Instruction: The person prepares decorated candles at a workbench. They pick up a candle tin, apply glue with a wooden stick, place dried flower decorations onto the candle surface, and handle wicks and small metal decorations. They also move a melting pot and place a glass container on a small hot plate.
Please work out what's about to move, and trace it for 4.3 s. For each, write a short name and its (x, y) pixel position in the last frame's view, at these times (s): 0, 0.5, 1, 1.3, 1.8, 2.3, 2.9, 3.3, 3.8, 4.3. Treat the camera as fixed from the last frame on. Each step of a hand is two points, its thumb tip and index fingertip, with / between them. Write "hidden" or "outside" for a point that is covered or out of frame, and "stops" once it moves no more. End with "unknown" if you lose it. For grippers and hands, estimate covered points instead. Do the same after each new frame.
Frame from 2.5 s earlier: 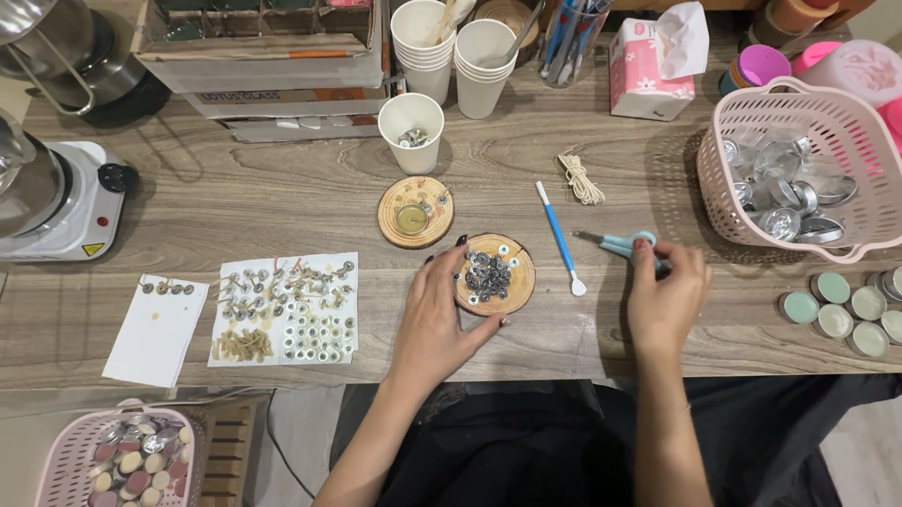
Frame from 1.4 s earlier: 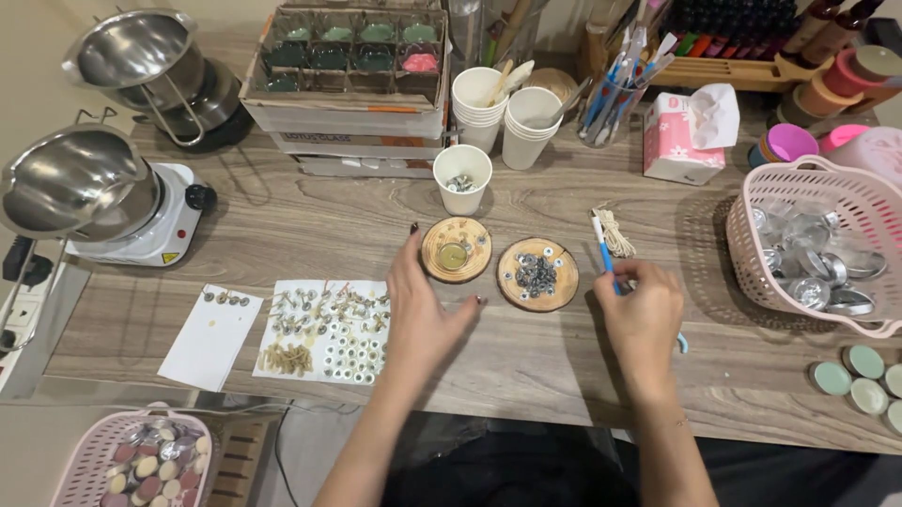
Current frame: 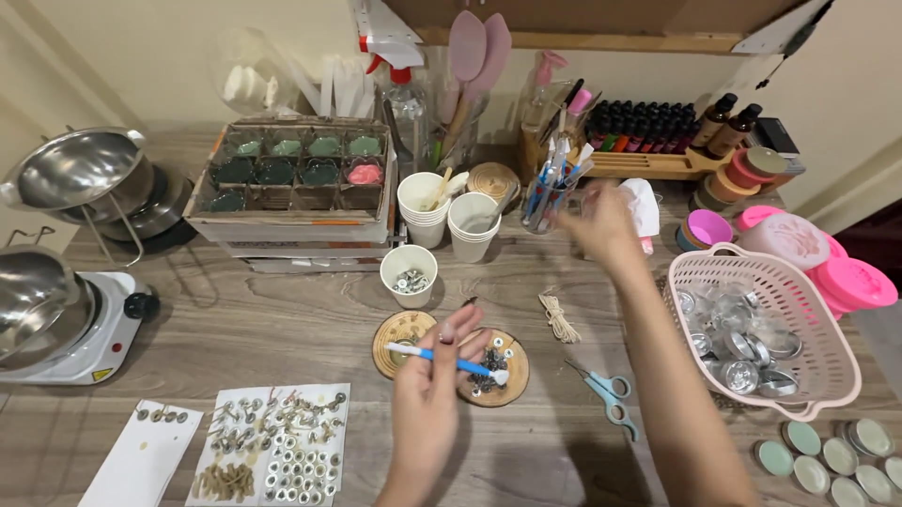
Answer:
blue sculpting tool with white tips: (451, 362) (407, 430) (393, 443) (385, 450) (428, 434) (540, 424) (568, 442) (607, 410) (553, 417) (528, 380)
clear jar of blue craft tools: (550, 194) (551, 149) (511, 121) (499, 133) (467, 147) stops
left hand: (448, 334)/(473, 314) (389, 399)/(412, 380) (392, 418)/(409, 406) (389, 417)/(411, 405) (363, 416)/(419, 374) (473, 472)/(449, 420) (503, 404)/(483, 353) (476, 405)/(452, 360) (363, 418)/(332, 394) (340, 421)/(341, 408)
right hand: (549, 224)/(583, 211) (536, 145)/(568, 133) (492, 127)/(518, 109) (496, 124)/(523, 101) (502, 487)/(488, 434) (555, 410)/(532, 419) (566, 424)/(566, 391) (591, 418)/(574, 398) (554, 399)/(552, 392) (531, 405)/(535, 379)

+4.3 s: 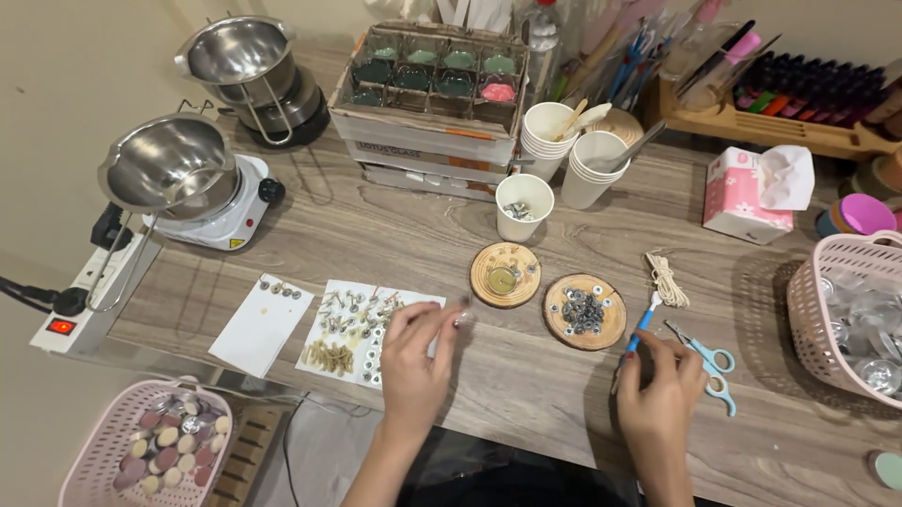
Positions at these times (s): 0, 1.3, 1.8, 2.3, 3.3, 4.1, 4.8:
blue sculpting tool with white tips: (638, 332) hidden hidden hidden (642, 356) stops
cream tealight candle in clear cup: hidden hidden hidden (22, 501) (408, 412) (587, 377) (609, 377)
left hand: (455, 319)/(457, 309) (213, 416)/(206, 410) (210, 404)/(196, 396) (138, 438)/(122, 425) (395, 427)/(388, 387) (604, 401)/(594, 352) (606, 384)/(615, 357)

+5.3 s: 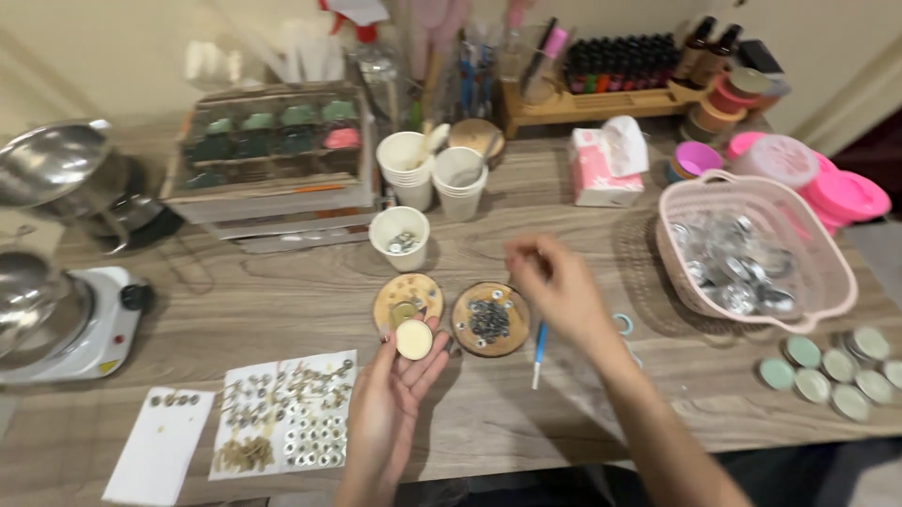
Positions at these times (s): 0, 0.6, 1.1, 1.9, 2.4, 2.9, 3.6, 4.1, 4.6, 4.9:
cream tealight candle in clear cup: (413, 339) (324, 392) (330, 383) (392, 390) (400, 387) (406, 385) (414, 382) stops
gold spatula with cream handle: (434, 139) (424, 143) (545, 197) (465, 413) (456, 424) (461, 425) (462, 420) (459, 418) stops
left hand: (387, 338)/(421, 323) (286, 400)/(318, 362) (295, 390)/(337, 356) (366, 392)/(395, 361) (375, 385)/(401, 362) (391, 388)/(412, 360) (401, 382)/(423, 357) (401, 378)/(423, 355) (401, 380)/(419, 358) (395, 379)/(414, 357)
right hand: (514, 263)/(510, 247) (412, 152)/(443, 141) (522, 181)/(512, 197) (476, 434)/(481, 429) (466, 444)/(464, 439) (464, 439)/(466, 440) (474, 432)/(469, 437) (472, 429)/(466, 437) (464, 423)/(460, 428) (460, 422)/(456, 428)

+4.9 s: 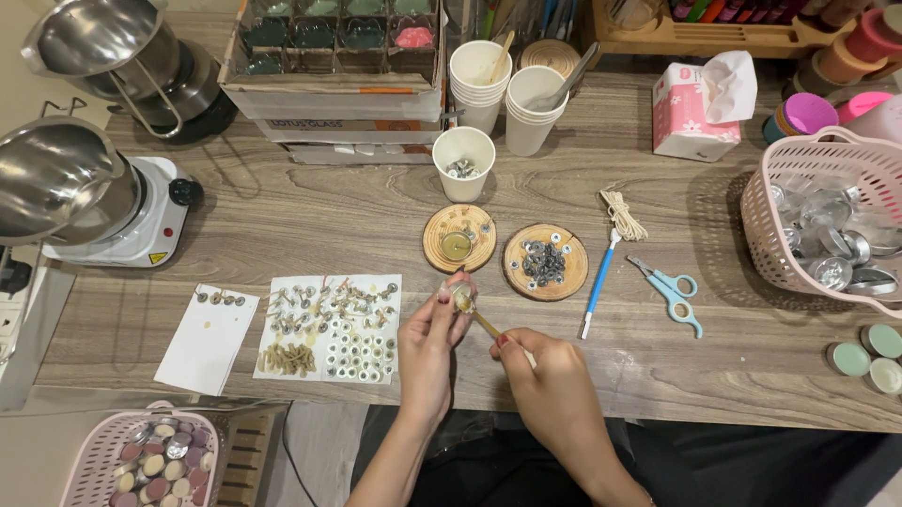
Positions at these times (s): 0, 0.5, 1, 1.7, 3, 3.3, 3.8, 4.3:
cream tealight candle in clear cup: (461, 296) (462, 288) (466, 273) (404, 253) (452, 259) (458, 264) (481, 254) (519, 233)
gold spatula with cream handle: (500, 337) (503, 322) (512, 292) (455, 246) (509, 257) (512, 260) (539, 252) (586, 229)
left hand: (446, 294)/(464, 276) (445, 286)/(461, 268) (453, 277)/(460, 241) (381, 252)/(408, 229) (448, 275)/(452, 237) (452, 276)/(458, 239) (474, 264)/(480, 232) (514, 240)/(521, 211)
right hand: (510, 342)/(502, 348) (513, 327)/(504, 330) (538, 302)/(522, 312) (462, 248)/(461, 241) (518, 259)/(526, 263) (523, 259)/(525, 258) (560, 252)/(551, 259) (606, 229)/(598, 234)

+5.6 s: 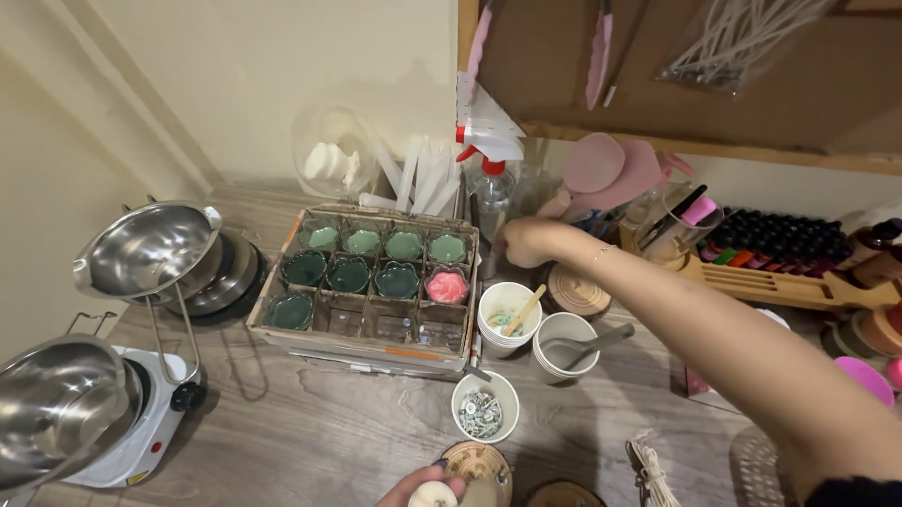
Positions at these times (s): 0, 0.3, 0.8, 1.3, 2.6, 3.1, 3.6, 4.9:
cream tealight candle in clear cup: (433, 497) (428, 490) (425, 503) (435, 506) outside outside outside outside
gold spatula with cream handle: (476, 491) (467, 478) (464, 482) (481, 480) (497, 479) (478, 480) (490, 495) outside
small clear glass container: (499, 263) (499, 263) (499, 263) (499, 263) hidden (528, 270) (617, 282) outside
flat metal tools: (488, 232) (488, 232) (494, 249) (491, 255) (510, 314) (524, 327) stops
left hand: (407, 499)/(431, 475) (403, 497)/(431, 462) (403, 500)/(433, 464) (410, 504)/(439, 467) outside/(453, 478) outside/(441, 475) outside/(453, 497) outside
right hand: (518, 253)/(499, 253) (532, 265)/(515, 265) (488, 260)/(508, 221) (497, 254)/(498, 247) (507, 278)/(513, 284) (543, 274)/(548, 287) (671, 295)/(658, 285) outside

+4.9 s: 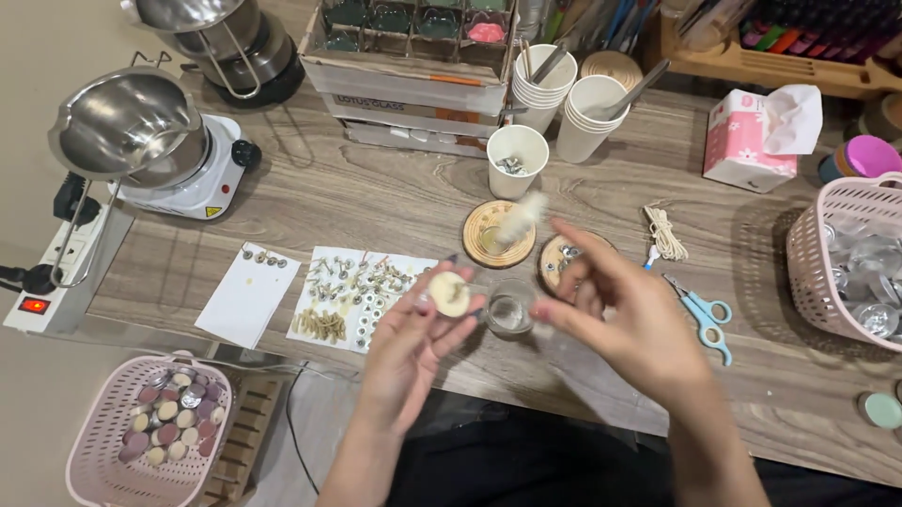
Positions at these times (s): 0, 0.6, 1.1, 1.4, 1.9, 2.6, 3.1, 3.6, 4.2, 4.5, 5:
cream tealight candle in clear cup: (448, 294) (509, 300) (524, 303) (531, 300) (535, 292) (532, 295) (512, 285) (533, 295) stops
gold spatula with cream handle: (507, 234) (602, 294) (623, 306) (629, 311) (636, 294) (636, 303) (645, 301) (639, 316) (629, 333) (627, 323) (605, 329)
left hand: (432, 299)/(451, 266) (506, 313)/(509, 273) (515, 308)/(526, 275) (520, 304)/(532, 272) (527, 304)/(533, 269) (523, 304)/(529, 270) (508, 295)/(514, 261) (524, 302)/(533, 267) (530, 304)/(537, 270) (531, 307)/(538, 272) (529, 306)/(534, 266)
right hand: (546, 307)/(556, 238) (632, 279)/(597, 289) (644, 303)/(608, 301) (650, 310)/(616, 304) (659, 285)/(627, 292) (658, 293)/(626, 299) (672, 294)/(639, 298) (660, 314)/(627, 311) (648, 333)/(614, 322) (647, 319)/(607, 313) (624, 341)/(584, 322)

